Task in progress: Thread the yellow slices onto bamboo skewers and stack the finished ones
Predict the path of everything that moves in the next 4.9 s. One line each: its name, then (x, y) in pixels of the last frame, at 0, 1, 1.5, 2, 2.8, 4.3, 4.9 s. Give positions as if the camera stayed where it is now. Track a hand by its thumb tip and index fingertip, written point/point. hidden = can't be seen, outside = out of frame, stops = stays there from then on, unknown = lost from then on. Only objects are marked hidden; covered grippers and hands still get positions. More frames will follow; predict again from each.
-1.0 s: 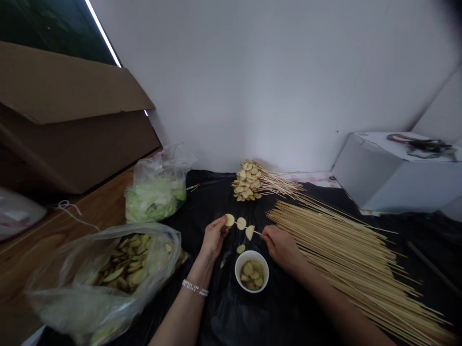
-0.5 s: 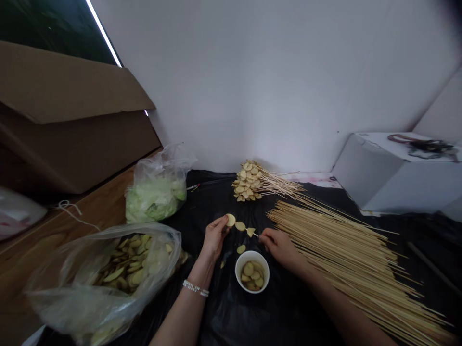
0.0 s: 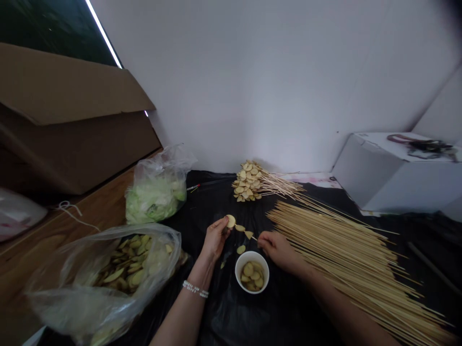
left hand: (230, 218)/(231, 219) (230, 218)/(231, 220) (231, 218)/(232, 220) (236, 221)/(236, 221) (250, 237)/(249, 234) (242, 225)/(243, 229) (235, 220)/(235, 224)
right hand: (259, 240)/(260, 249) (260, 238)/(259, 244) (260, 238)/(259, 245) (258, 238)/(258, 245) (260, 237)/(257, 243) stops

